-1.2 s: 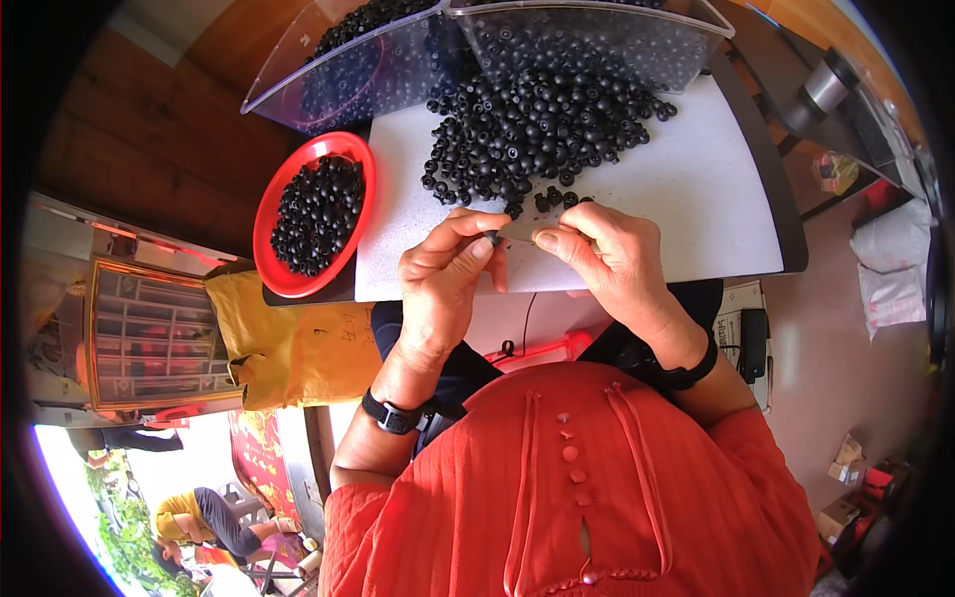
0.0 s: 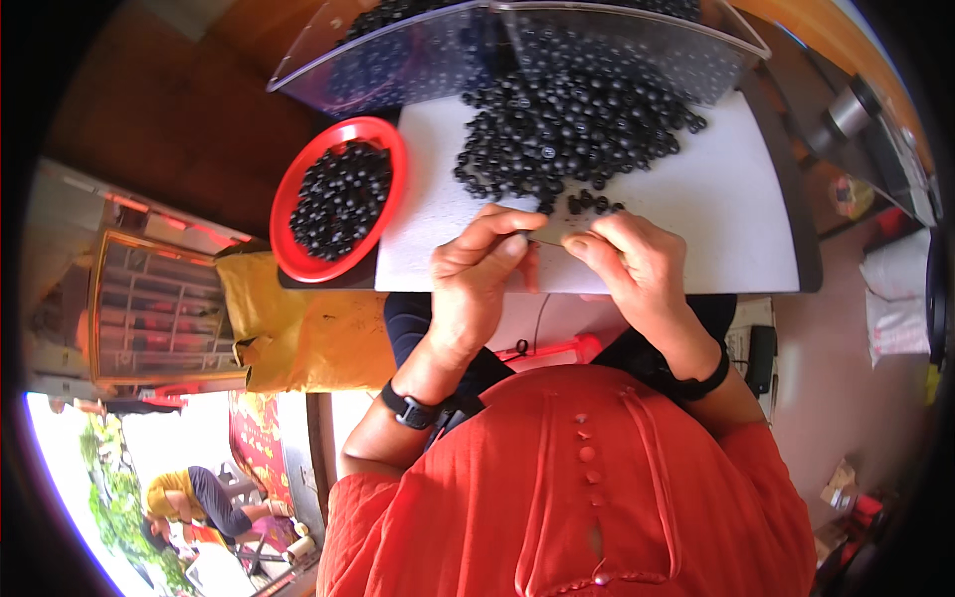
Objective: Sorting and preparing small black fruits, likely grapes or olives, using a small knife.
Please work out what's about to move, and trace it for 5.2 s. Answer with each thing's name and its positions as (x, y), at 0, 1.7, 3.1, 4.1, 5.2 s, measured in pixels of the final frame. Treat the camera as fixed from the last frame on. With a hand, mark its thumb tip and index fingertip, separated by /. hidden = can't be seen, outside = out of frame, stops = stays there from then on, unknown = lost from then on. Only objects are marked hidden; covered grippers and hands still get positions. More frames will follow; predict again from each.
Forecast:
small knife: (555, 239) (621, 226) (594, 231) (548, 221) (542, 230)
small round black fruit: (575, 206) hidden hidden (511, 233) (515, 236)
left hand: (521, 240)/(540, 220) (550, 213)/(558, 197) (557, 261)/(561, 233) (505, 236)/(518, 217) (513, 237)/(531, 212)
right hand: (573, 239)/(591, 243) (639, 235)/(639, 229) (610, 236)/(619, 229) (563, 225)/(579, 236) (556, 233)/(579, 238)

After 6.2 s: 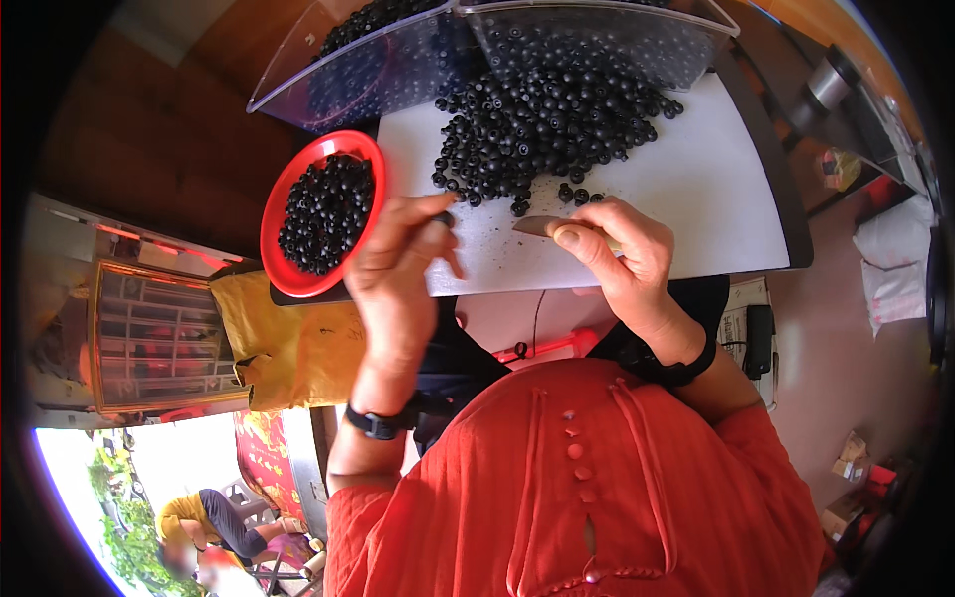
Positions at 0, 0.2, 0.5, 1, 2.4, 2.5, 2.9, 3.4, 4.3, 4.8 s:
small knife: (540, 225) (583, 214) (577, 222) (574, 234) (548, 231) (541, 232) (530, 227) (532, 228) (530, 232) (553, 232)
small round black fruit: (519, 207) (519, 207) (519, 207) (520, 223) (503, 227) (502, 228) (492, 233) (500, 234) (499, 238) (404, 217)
left hand: (433, 227)/(444, 198) (333, 210)/(337, 181) (435, 219)/(435, 203) (492, 235)/(500, 217) (497, 232)/(503, 217) (495, 236)/(504, 219) (484, 236)/(498, 213) (497, 238)/(510, 206) (491, 238)/(510, 216) (397, 225)/(400, 197)
right hand: (556, 230)/(567, 228) (595, 221)/(601, 218) (599, 227)/(605, 221) (591, 239)/(604, 225) (570, 236)/(583, 230) (563, 230)/(576, 226) (552, 226)/(569, 225) (552, 225)/(568, 227) (545, 235)/(574, 234) (572, 234)/(585, 227)

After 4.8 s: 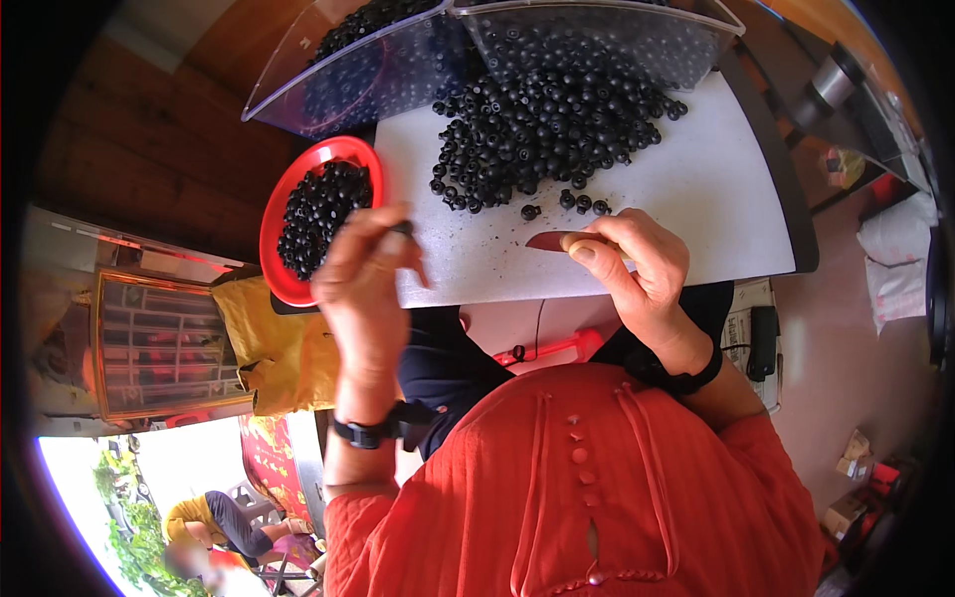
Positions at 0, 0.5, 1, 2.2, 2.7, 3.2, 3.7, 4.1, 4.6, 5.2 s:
small knife: (554, 240) (566, 237) (563, 242) (537, 234) (535, 236) (534, 231) (533, 233) (531, 235) (535, 235) (545, 246)
small round black fruit: (530, 212) (530, 212) (528, 226) (502, 231) (500, 235) (502, 239) (502, 238) (501, 242) (499, 238) (401, 229)
left hand: (395, 235)/(397, 207) (434, 217)/(444, 192) (508, 249)/(518, 228) (490, 233)/(501, 214) (492, 239)/(505, 215) (494, 242)/(507, 211) (496, 243)/(512, 215) (492, 242)/(509, 220) (489, 238)/(505, 212) (395, 233)/(406, 209)
right hand: (572, 242)/(586, 235) (583, 241)/(597, 230) (585, 247)/(600, 232) (561, 236)/(574, 230) (559, 233)/(578, 232) (558, 231)/(579, 232) (557, 234)/(579, 234) (552, 236)/(577, 238) (557, 235)/(579, 235) (563, 246)/(583, 241)

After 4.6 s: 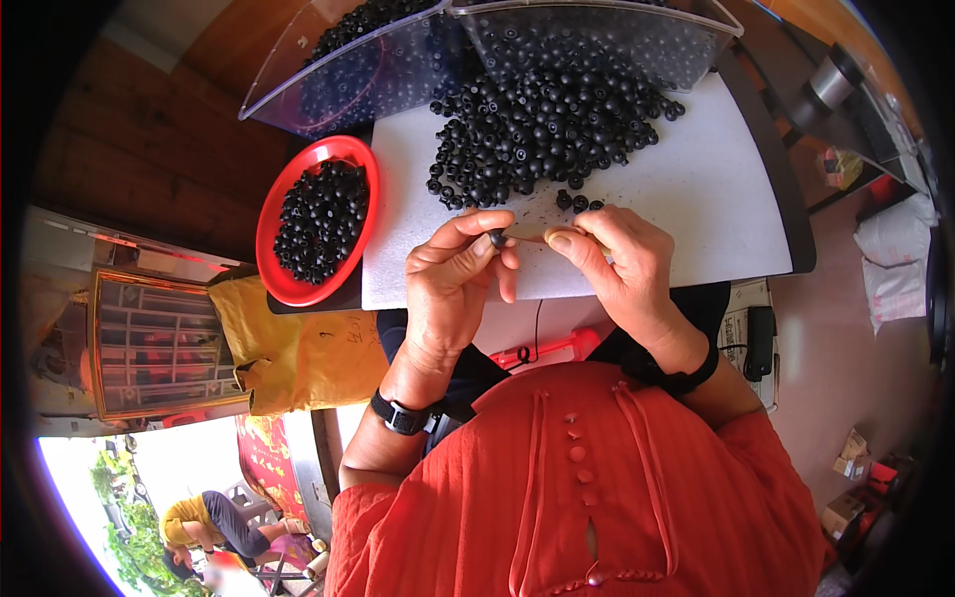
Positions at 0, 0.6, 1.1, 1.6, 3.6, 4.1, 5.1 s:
small knife: (533, 234) (543, 246) (544, 281) (632, 236) (562, 236) (534, 233) (533, 231)
small round black fruit: (497, 237) (402, 227) hidden hidden hidden hidden hidden
small round black fruit: (579, 203) (579, 203) (579, 203) (579, 203) (517, 248) (506, 245) (503, 243)
left hand: (486, 237)/(503, 211) (393, 232)/(404, 208) (371, 210)/(371, 185) (558, 215)/(571, 196) (512, 255)/(514, 239) (491, 242)/(507, 220) (491, 244)/(506, 214)
right hand: (555, 235)/(577, 235) (560, 246)/(581, 242) (565, 275)/(583, 260) (643, 241)/(630, 230) (584, 240)/(587, 236) (558, 236)/(570, 237) (555, 236)/(575, 234)

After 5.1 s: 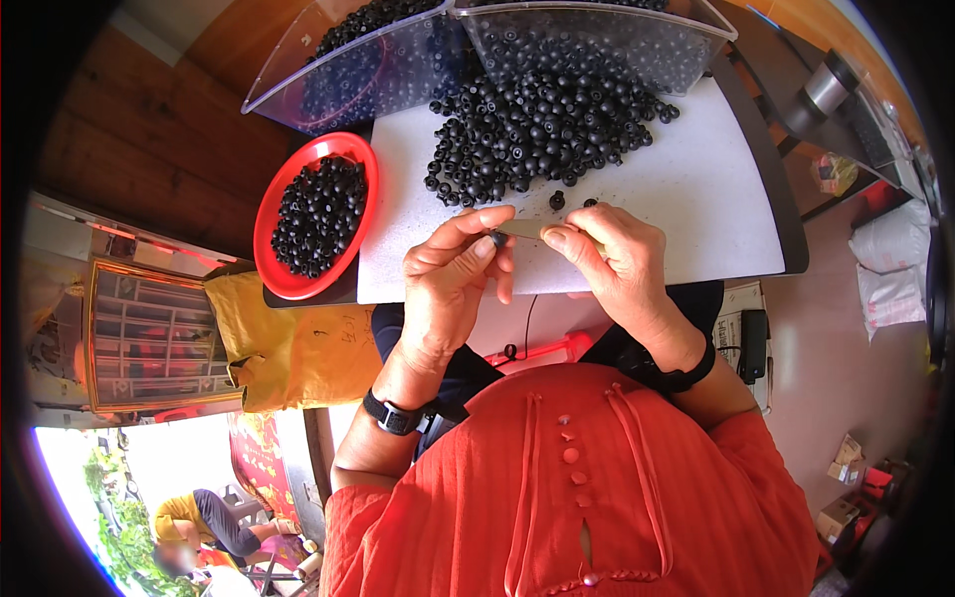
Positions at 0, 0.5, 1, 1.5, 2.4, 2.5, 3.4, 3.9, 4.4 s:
small knife: (528, 228) (527, 231) (528, 232) (529, 240) (607, 251) (607, 251) (587, 252) (595, 246) (590, 223)
left hand: (487, 239)/(502, 211) (487, 240)/(505, 211) (487, 240)/(508, 216) (476, 241)/(495, 223) (543, 215)/(557, 200) (541, 214)/(554, 201) (541, 262)/(563, 240) (556, 257)/(555, 251) (546, 251)/(549, 231)
right hand: (550, 233)/(570, 232) (550, 233)/(568, 233) (550, 235)/(568, 236) (553, 236)/(565, 237) (619, 249)/(612, 241) (619, 249)/(612, 241) (603, 248)/(598, 241) (608, 242)/(603, 237) (606, 224)/(600, 225)

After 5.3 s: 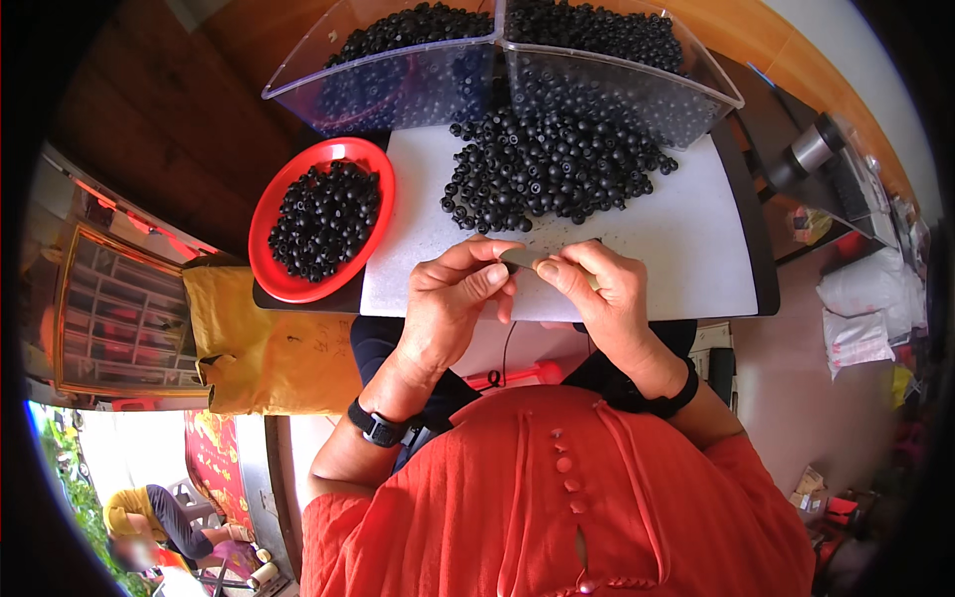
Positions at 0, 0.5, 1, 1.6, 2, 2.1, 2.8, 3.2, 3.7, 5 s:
small knife: (527, 258) (534, 258) (530, 260) (526, 270) (532, 267) (531, 267) (525, 272) (574, 258) (648, 239) (591, 249)
small round black fruit: (507, 267) (508, 262) (507, 263) (506, 271) (506, 268) (506, 268) (503, 267) (466, 262) hidden hidden
small round black fruit: (596, 242) (596, 242) (596, 242) (596, 242) (596, 242) (596, 242) (596, 242) (596, 242) (596, 242) (545, 251)
left hand: (500, 269)/(511, 244) (499, 268)/(509, 244) (498, 271)/(512, 244) (496, 273)/(512, 253) (495, 271)/(513, 249) (496, 272)/(513, 249) (493, 270)/(511, 252) (440, 272)/(453, 243) (484, 239)/(481, 227) (528, 256)/(535, 247)
right hand: (544, 262)/(556, 267) (553, 262)/(569, 272) (548, 264)/(569, 277) (543, 275)/(569, 280) (550, 267)/(570, 275) (549, 266)/(569, 274) (543, 274)/(566, 277) (593, 263)/(596, 267) (663, 250)/(657, 251) (611, 256)/(620, 269)

